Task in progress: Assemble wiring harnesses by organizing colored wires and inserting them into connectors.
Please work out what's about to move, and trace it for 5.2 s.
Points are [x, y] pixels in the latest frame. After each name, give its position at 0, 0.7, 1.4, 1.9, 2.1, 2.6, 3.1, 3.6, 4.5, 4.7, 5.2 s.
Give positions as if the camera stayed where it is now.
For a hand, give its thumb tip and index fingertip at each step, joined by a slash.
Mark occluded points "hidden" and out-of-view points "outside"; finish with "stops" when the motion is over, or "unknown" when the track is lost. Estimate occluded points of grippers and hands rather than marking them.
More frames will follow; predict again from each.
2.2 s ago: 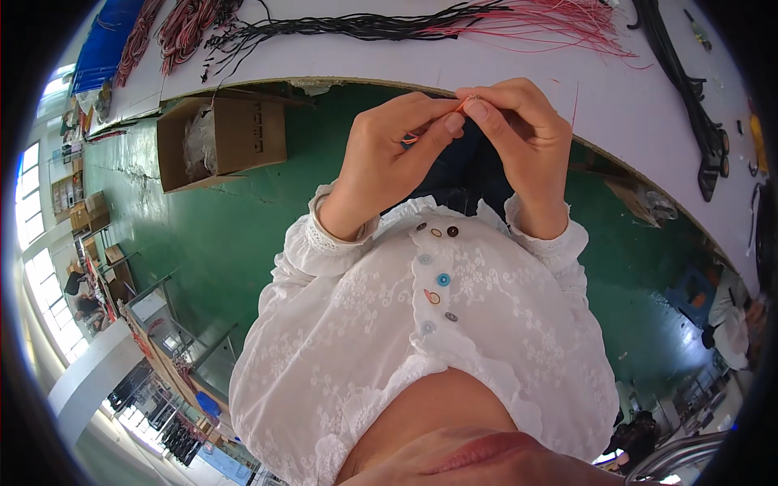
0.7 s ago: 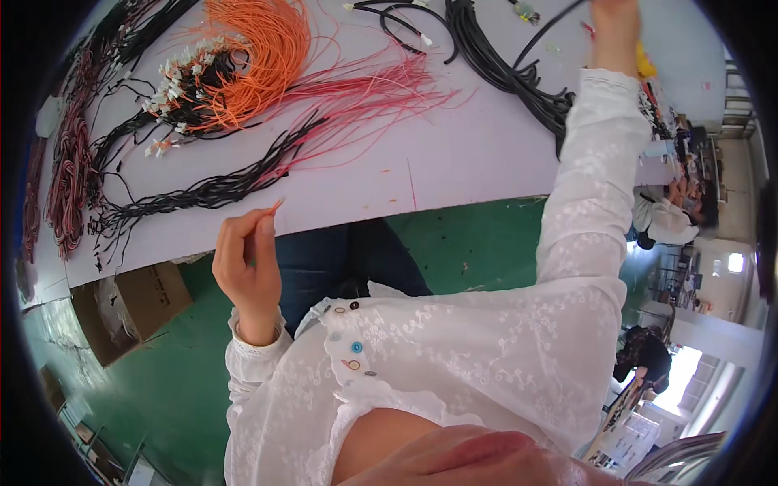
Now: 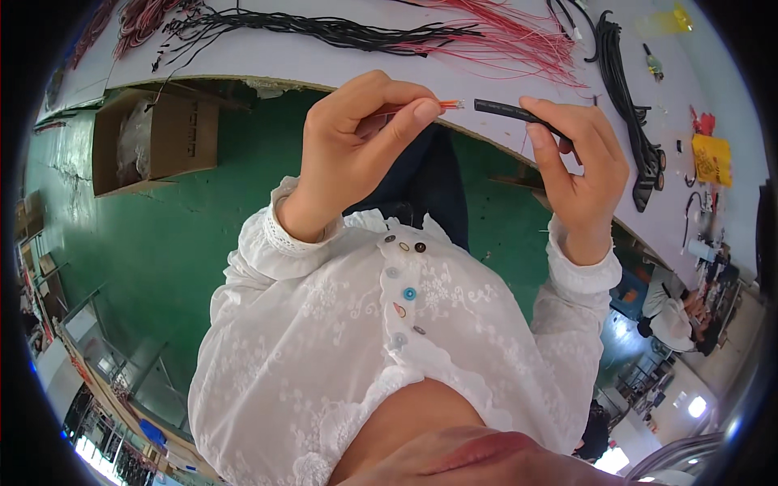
bunch of orange and red wires with connectors: [389, 111] [471, 133] [463, 128] [466, 128] [469, 131] [470, 135] [467, 143] [466, 148] [467, 134] [468, 136] [473, 143]
black sleeving tube: [547, 124] [536, 158] [520, 140] [514, 138] [514, 139] [513, 140] [515, 146] [538, 176] stops
left hand: [429, 110]/[432, 102] [452, 132]/[460, 138] [443, 134]/[451, 123] [452, 138]/[461, 126] [450, 140]/[463, 127] [448, 141]/[458, 128] [443, 148]/[455, 140] [446, 152]/[452, 145] [450, 140]/[458, 130] [449, 141]/[459, 128] [448, 147]/[463, 135]
right hand: [533, 128]/[531, 106] [474, 146]/[481, 121] [508, 145]/[503, 112] [501, 147]/[494, 113] [502, 146]/[495, 115] [503, 150]/[495, 117] [502, 159]/[496, 127] [505, 158]/[491, 131] [495, 155]/[486, 129] stops

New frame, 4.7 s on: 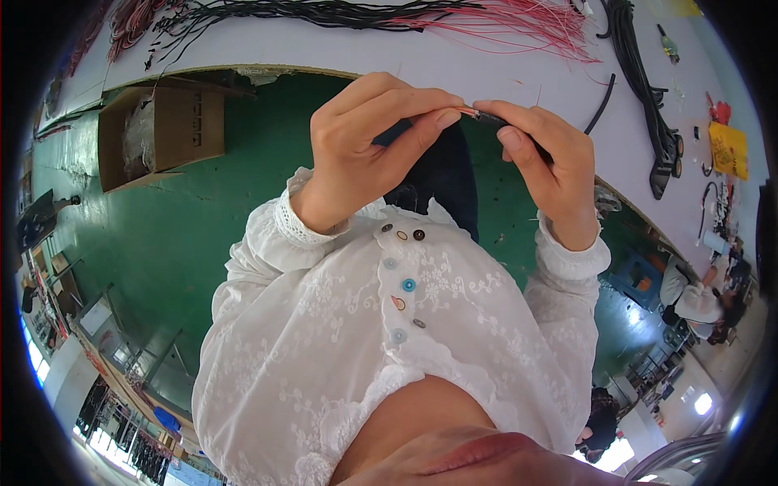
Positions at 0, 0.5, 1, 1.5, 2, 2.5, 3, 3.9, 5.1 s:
bunch of orange and red wires with connectors: [464, 111] [470, 118] [348, 124] [421, 129] [428, 130] [403, 117] [427, 125] [435, 119] [421, 127]
black sleeving tube: [547, 157] [547, 158] [572, 152] [576, 158] [562, 145] [577, 144] [569, 147] stops
left hand: [444, 117]/[452, 101] [444, 124]/[458, 109] [501, 202]/[465, 44] [403, 122]/[422, 99] [410, 129]/[411, 122] [368, 125]/[371, 122] [415, 134]/[419, 126] [420, 129]/[427, 126] [400, 135]/[408, 124]
right hand: [497, 132]/[484, 106] [498, 135]/[486, 109] [459, 143]/[446, 121] [476, 128]/[475, 119] [462, 132]/[457, 117] [484, 124]/[480, 115] [465, 128]/[463, 116] [459, 137]/[455, 116] [468, 132]/[471, 120]

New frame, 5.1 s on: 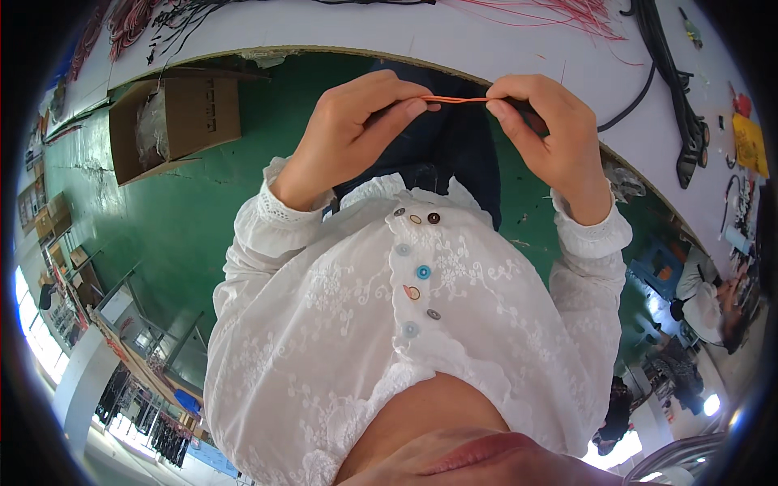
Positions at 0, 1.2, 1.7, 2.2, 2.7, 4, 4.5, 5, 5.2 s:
bunch of orange and red wires with connectors: [442, 100] [468, 98] [464, 102] [475, 108] [463, 88] [475, 98] [486, 99] [482, 93] [482, 87]
black sleeving tube: [603, 128] [605, 123] [605, 124] [599, 130] [606, 118] stops
left hand: [420, 108]/[429, 96] [450, 107]/[453, 95] [447, 110]/[444, 101] [463, 120]/[461, 114] [435, 94]/[445, 86] [460, 107]/[459, 101] [464, 103]/[473, 90] [464, 99]/[467, 84] [464, 93]/[468, 81]
right hand: [494, 105]/[496, 92] [497, 105]/[496, 93] [493, 113]/[490, 94] [484, 117]/[481, 99] [500, 102]/[493, 85] [502, 101]/[509, 91] [505, 103]/[506, 91] [509, 104]/[501, 85] [506, 100]/[498, 81]

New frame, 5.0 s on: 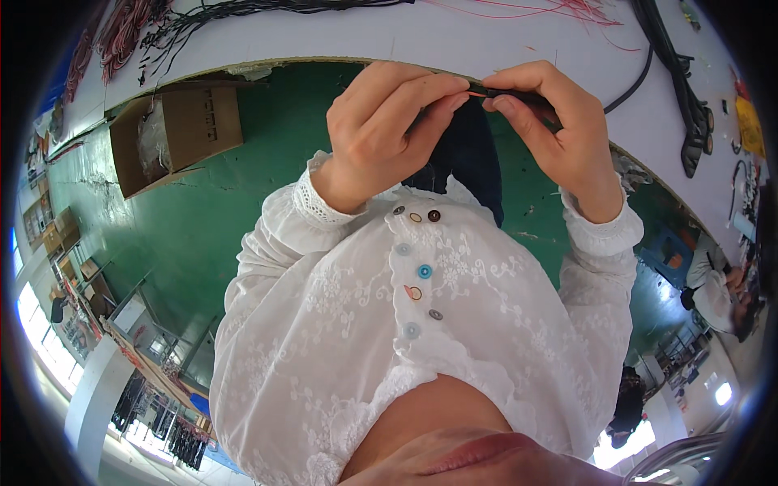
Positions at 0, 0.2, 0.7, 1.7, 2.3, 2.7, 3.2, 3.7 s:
bunch of orange and red wires with connectors: [473, 91] [472, 85] [475, 95] [426, 86] [476, 89] [474, 95] [478, 94] [466, 103]
left hand: [455, 98]/[455, 84] [454, 92]/[456, 80] [460, 99]/[456, 84] [460, 93]/[458, 79] [470, 106]/[468, 87] [457, 101]/[461, 85] [460, 105]/[469, 89] [453, 107]/[455, 102]

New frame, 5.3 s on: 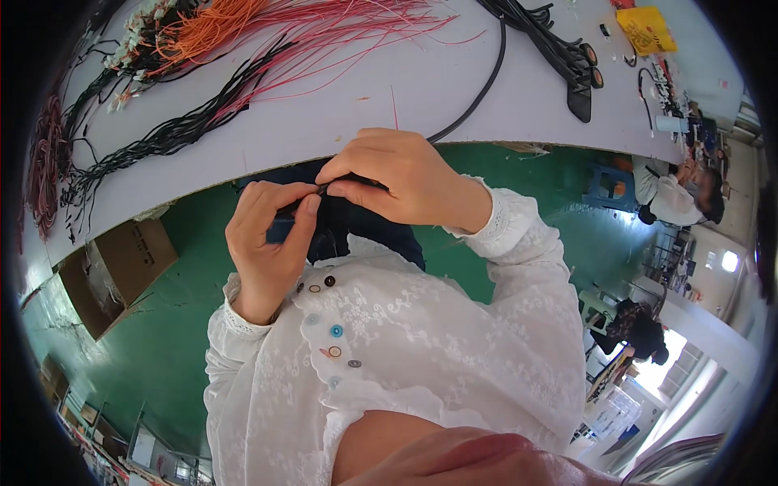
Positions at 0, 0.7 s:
bunch of orange and red wires with connectors: [292, 207] [263, 247]
black sleeving tube: [447, 130] [430, 138]
left hand: [311, 197]/[308, 191] [281, 226]/[280, 220]
right hand: [334, 193]/[328, 180] [518, 37]/[524, 39]

